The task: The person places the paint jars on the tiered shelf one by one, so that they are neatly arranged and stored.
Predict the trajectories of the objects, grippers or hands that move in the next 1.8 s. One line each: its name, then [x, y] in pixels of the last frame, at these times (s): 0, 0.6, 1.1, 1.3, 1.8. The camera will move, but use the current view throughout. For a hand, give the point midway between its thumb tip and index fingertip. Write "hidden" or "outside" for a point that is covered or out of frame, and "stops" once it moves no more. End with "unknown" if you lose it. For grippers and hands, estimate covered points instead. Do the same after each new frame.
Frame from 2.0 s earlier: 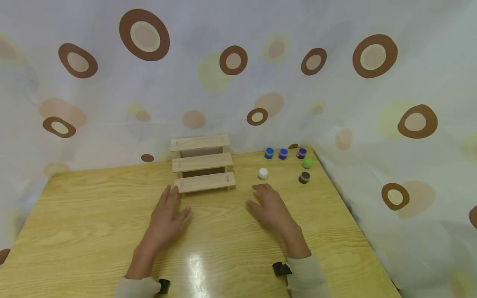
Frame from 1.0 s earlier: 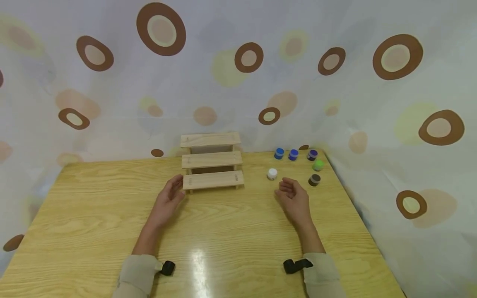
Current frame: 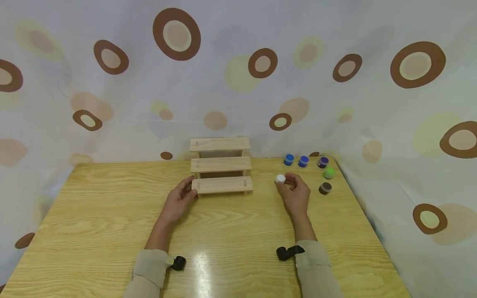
white paint jar: [280, 180] [269, 174] [252, 159] [244, 156] [223, 144]
right hand: [286, 177] [275, 171] [258, 157] [250, 153] [230, 142]

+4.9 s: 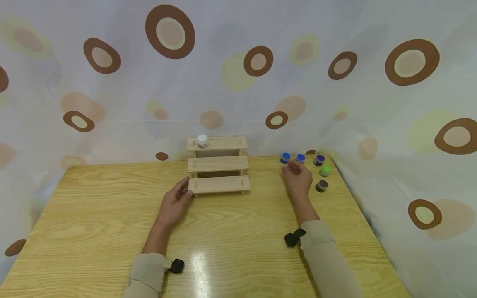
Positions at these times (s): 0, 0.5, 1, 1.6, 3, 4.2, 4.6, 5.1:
light blue paint jar: [285, 158] [285, 158] [286, 158] [284, 158] [236, 140] stops
right hand: [289, 163] [291, 160] [290, 157] [287, 157] [241, 140] [248, 142] [266, 147] [287, 158]

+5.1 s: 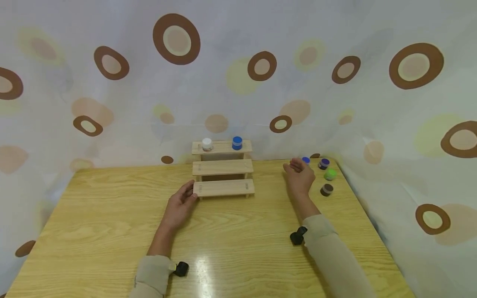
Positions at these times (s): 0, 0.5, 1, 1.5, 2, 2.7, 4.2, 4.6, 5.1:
royal blue paint jar: [306, 161] [306, 161] [305, 161] [305, 161] [290, 156] [262, 155] [210, 164] stops
right hand: [291, 161] [310, 163] [309, 160] [307, 159] [293, 154] [266, 153] [216, 162] [226, 164] [251, 166]

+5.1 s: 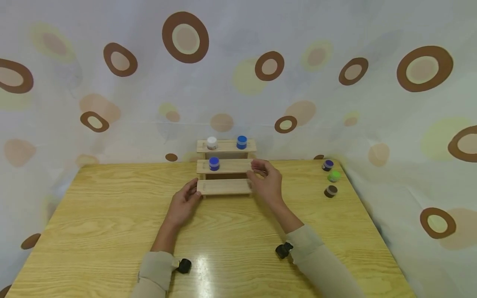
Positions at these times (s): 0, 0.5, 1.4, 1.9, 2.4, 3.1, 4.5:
dark brown paint jar: [330, 191] [330, 191] [330, 191] [330, 191] [331, 189] [297, 178] [235, 163]
right hand: [255, 166] [278, 172] [322, 190] [338, 192] [333, 184] [301, 172] [240, 160]

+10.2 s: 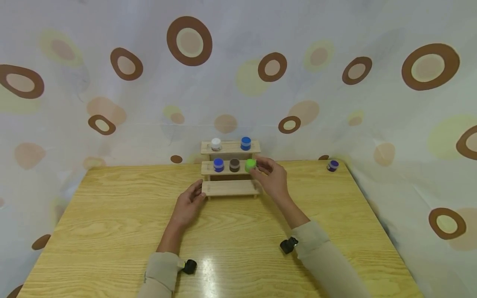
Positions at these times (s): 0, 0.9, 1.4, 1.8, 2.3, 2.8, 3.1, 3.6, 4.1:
dark purple paint jar: [332, 166] [332, 166] [332, 166] [332, 166] [332, 166] [333, 165] [328, 164] [304, 166] [280, 172]
right hand: [259, 164] [302, 170] [324, 172] [332, 171] [333, 166] [333, 164] [327, 163] [305, 165] [283, 171]

